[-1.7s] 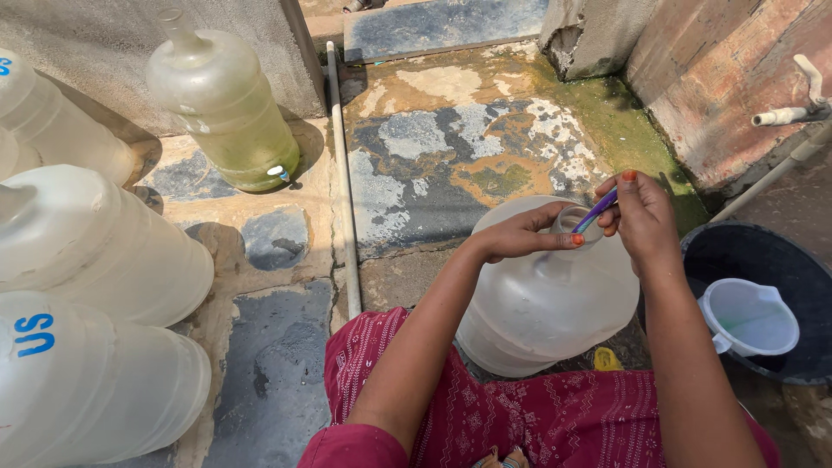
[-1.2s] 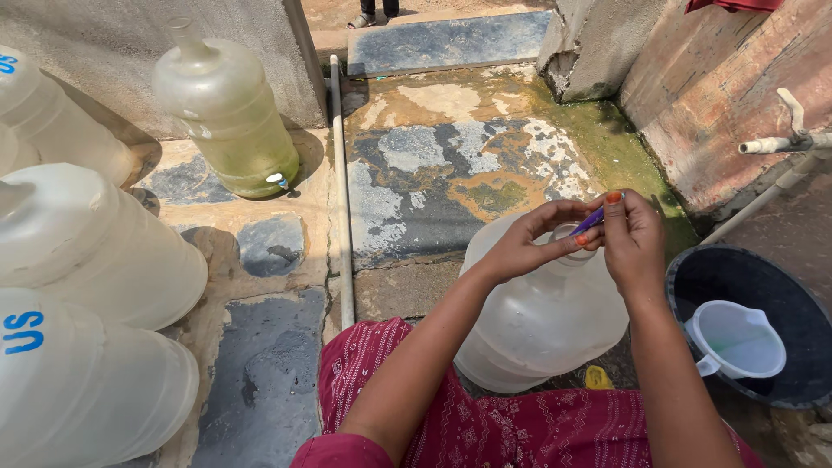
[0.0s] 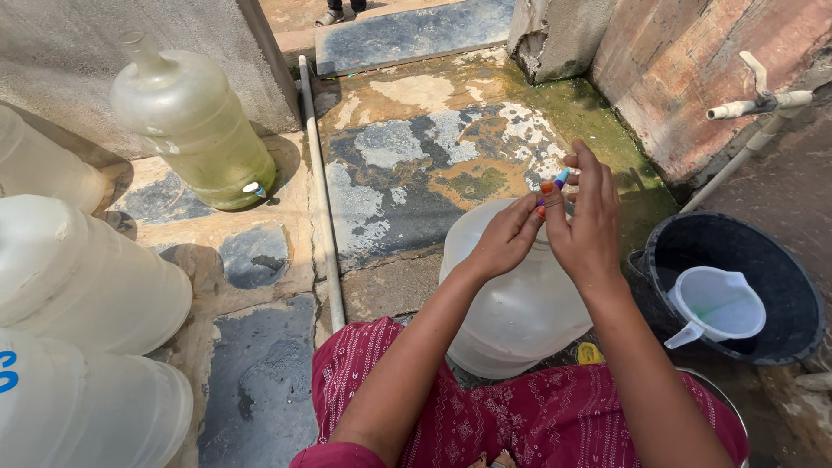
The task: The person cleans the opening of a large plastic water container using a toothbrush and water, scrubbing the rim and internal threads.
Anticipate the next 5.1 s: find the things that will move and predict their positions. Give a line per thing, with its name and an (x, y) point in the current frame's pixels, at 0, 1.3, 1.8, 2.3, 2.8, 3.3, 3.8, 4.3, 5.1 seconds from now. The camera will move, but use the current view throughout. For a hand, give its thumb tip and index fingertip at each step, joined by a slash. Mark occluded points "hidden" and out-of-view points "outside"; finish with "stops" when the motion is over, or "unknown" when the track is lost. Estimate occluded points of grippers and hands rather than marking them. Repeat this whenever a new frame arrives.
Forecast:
purple and blue toothbrush: (546, 195) (541, 204) (544, 198) (540, 201) (545, 203) (543, 204) (538, 226) (518, 215) (536, 217)
left hand: (540, 216)/(545, 215) (543, 212)/(545, 222) (542, 211)/(545, 213) (539, 213)/(544, 214) (544, 218)/(549, 215) (543, 216)/(539, 182) (485, 196)/(414, 134) (495, 186)/(440, 145) (507, 196)/(497, 157)
right hand: (545, 185)/(574, 143) (477, 266)/(491, 213) (557, 188)/(584, 173) (551, 191)/(552, 196) (553, 185)/(550, 194) (550, 187)/(550, 193) (548, 192)/(549, 199) (540, 189)/(540, 194) (543, 189)/(543, 200)

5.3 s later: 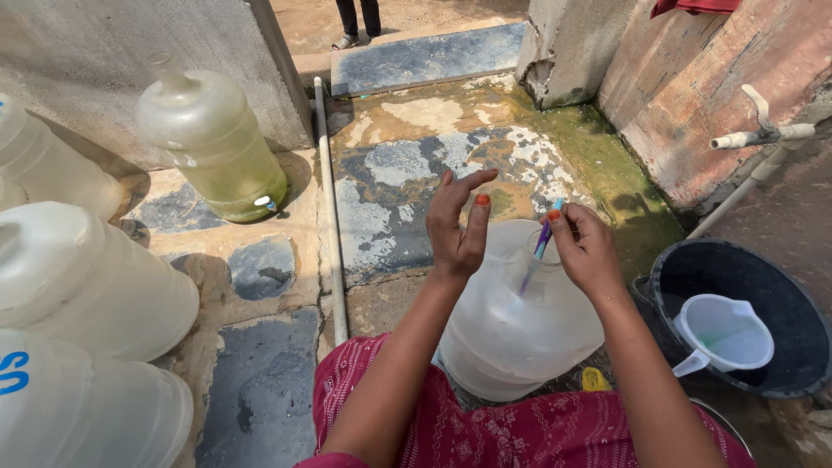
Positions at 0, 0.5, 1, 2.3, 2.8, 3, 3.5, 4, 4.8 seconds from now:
purple and blue toothbrush: (542, 242) (549, 234) (544, 243) (547, 238) (547, 229) (556, 217) (563, 207) (564, 201) hidden
left hand: (486, 196)/(495, 176) (560, 252)/(534, 269) (479, 191)/(482, 178) (556, 267)/(533, 238) (550, 240)/(554, 234) (551, 238)/(557, 233) (554, 250)/(553, 245) (554, 255)/(554, 237) (557, 251)/(549, 236)
right hand: (554, 214)/(555, 228) (555, 216)/(556, 230) (556, 214)/(555, 226) (557, 204)/(554, 213) (552, 209)/(548, 210) (540, 222)/(560, 184) (481, 258)/(478, 249) (488, 249)/(488, 241) (480, 183)/(479, 175)

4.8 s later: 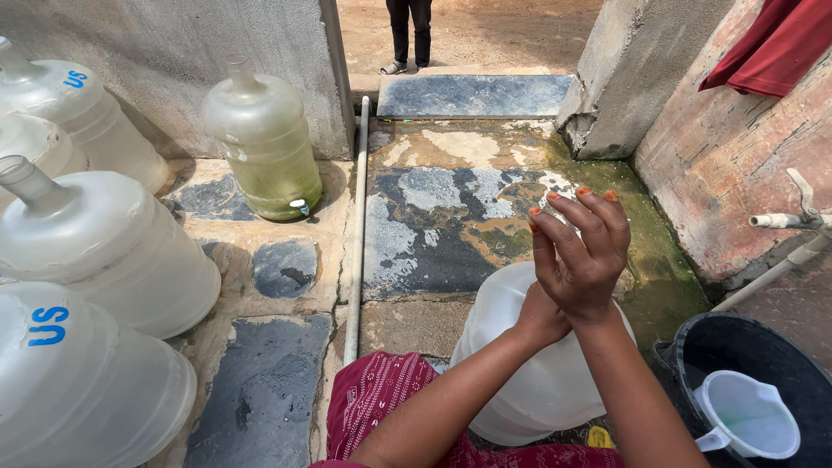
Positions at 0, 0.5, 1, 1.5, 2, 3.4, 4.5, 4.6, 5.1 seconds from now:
purple and blue toothbrush: hidden hidden (595, 277) (591, 268) (598, 278) (609, 261) (588, 272) (586, 272) (594, 273)
left hand: (592, 300)/(585, 284) (600, 303)/(592, 276) (594, 289)/(601, 290) (592, 283)/(596, 283) (602, 305)/(589, 291) (601, 296)/(597, 291) (588, 285)/(589, 279) (588, 285)/(587, 278) (594, 287)/(600, 285)
right hand: (534, 224)/(536, 218) (525, 225)/(526, 219) (703, 356)/(709, 347) (482, 337)/(464, 319) (560, 245)/(562, 241) (487, 266)/(521, 239) (592, 263)/(617, 235) (588, 265)/(623, 226) (553, 399)/(602, 347)

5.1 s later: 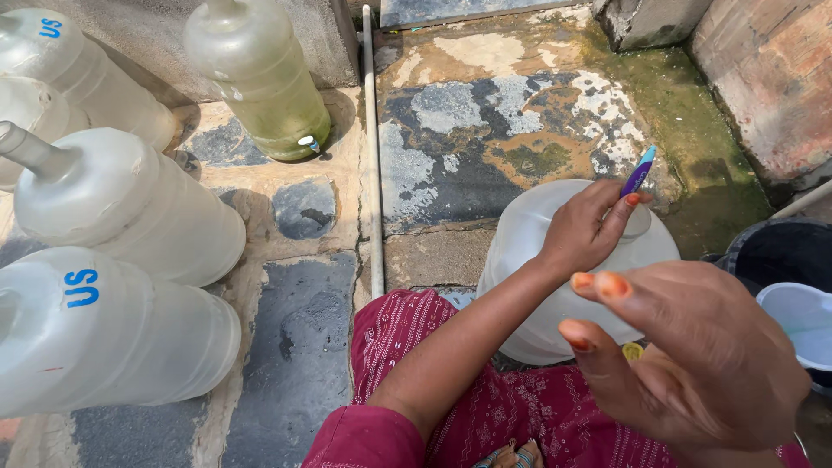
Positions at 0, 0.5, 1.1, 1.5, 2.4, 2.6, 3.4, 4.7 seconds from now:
left hand: (630, 200)/(638, 196) (633, 192)/(640, 190) (632, 215)/(624, 203) (630, 218)/(621, 206) (643, 216)/(639, 199) (645, 217)/(642, 202) (632, 199)/(639, 197) (633, 198)/(629, 192)
right hand: (574, 337)/(638, 280) (618, 228)/(750, 166) (602, 210)/(707, 141) (577, 146)/(709, 35) (527, 183)/(560, 108) (524, 182)/(557, 110) (574, 145)/(670, 79) (642, 172)/(634, 168)

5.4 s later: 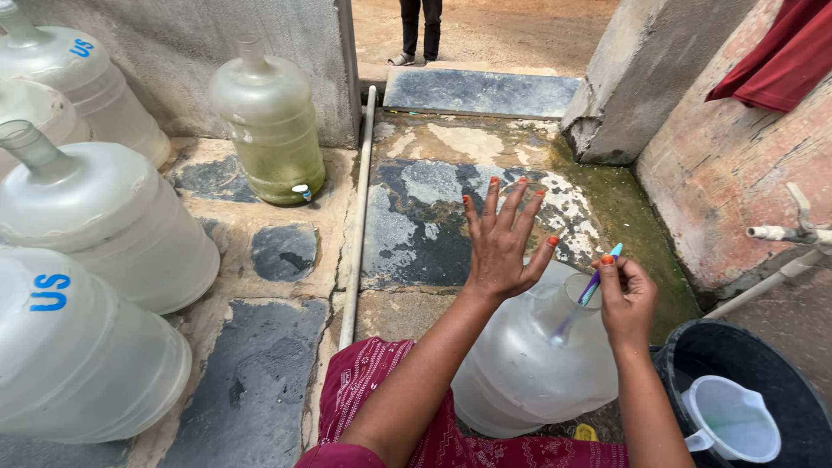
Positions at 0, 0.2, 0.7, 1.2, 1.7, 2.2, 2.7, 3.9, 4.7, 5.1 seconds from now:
purple and blue toothbrush: (589, 290) (582, 290) (585, 293) (590, 300) (577, 290) (584, 295) (589, 290) (574, 296) (579, 294) (554, 290)
left hand: (548, 240)/(535, 199) (559, 251)/(552, 238) (560, 251)/(554, 239) (578, 269)/(573, 264) (573, 282)/(572, 267) (573, 279)/(575, 273) (575, 254)/(581, 246) (494, 195)/(553, 185) (467, 321)/(554, 306) (536, 240)/(499, 183)
right hand: (601, 260)/(593, 263) (603, 262)/(595, 266) (600, 265)/(592, 271) (606, 267)/(593, 273) (598, 262)/(585, 268) (604, 260)/(590, 267) (616, 261)/(602, 267) (596, 264)/(583, 272) (595, 264)/(584, 271) (577, 261)/(565, 266)

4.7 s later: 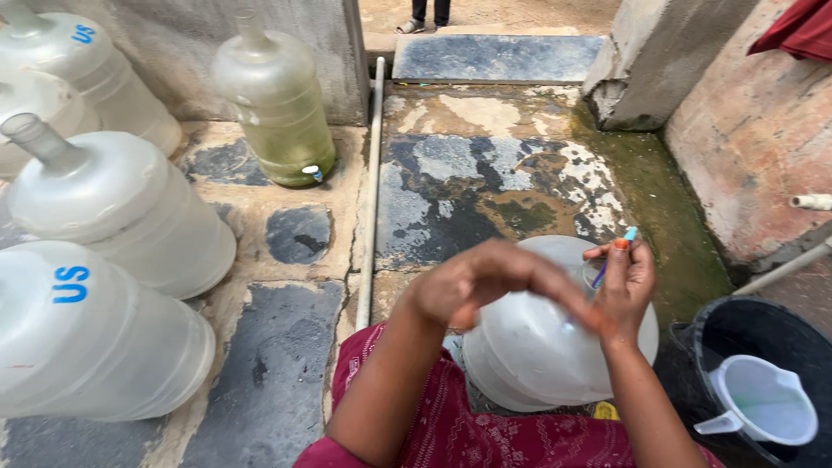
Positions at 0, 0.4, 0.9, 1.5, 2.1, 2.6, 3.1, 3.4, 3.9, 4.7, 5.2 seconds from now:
purple and blue toothbrush: (601, 276) (573, 272) (603, 279) (594, 273) (632, 266) (664, 265) (633, 257) (622, 263) stops
left hand: (477, 315)/(573, 298) (555, 219)/(514, 159) (572, 217)/(532, 155) (594, 248)/(606, 230) (579, 235)/(618, 256) (580, 236)/(618, 260) (524, 187)/(522, 180) (503, 188)/(495, 179) (499, 189)/(493, 179) (621, 305)/(604, 231) (626, 307)/(607, 253)
right hand: (618, 244)/(606, 251) (598, 241)/(586, 246) (624, 244)/(610, 251) (610, 248)/(601, 250) (656, 237)/(661, 237) (692, 229)/(692, 237) (661, 228)/(660, 226) (637, 233)/(645, 226) (633, 236)/(640, 229) (627, 237)/(631, 233) (635, 231)/(631, 235)

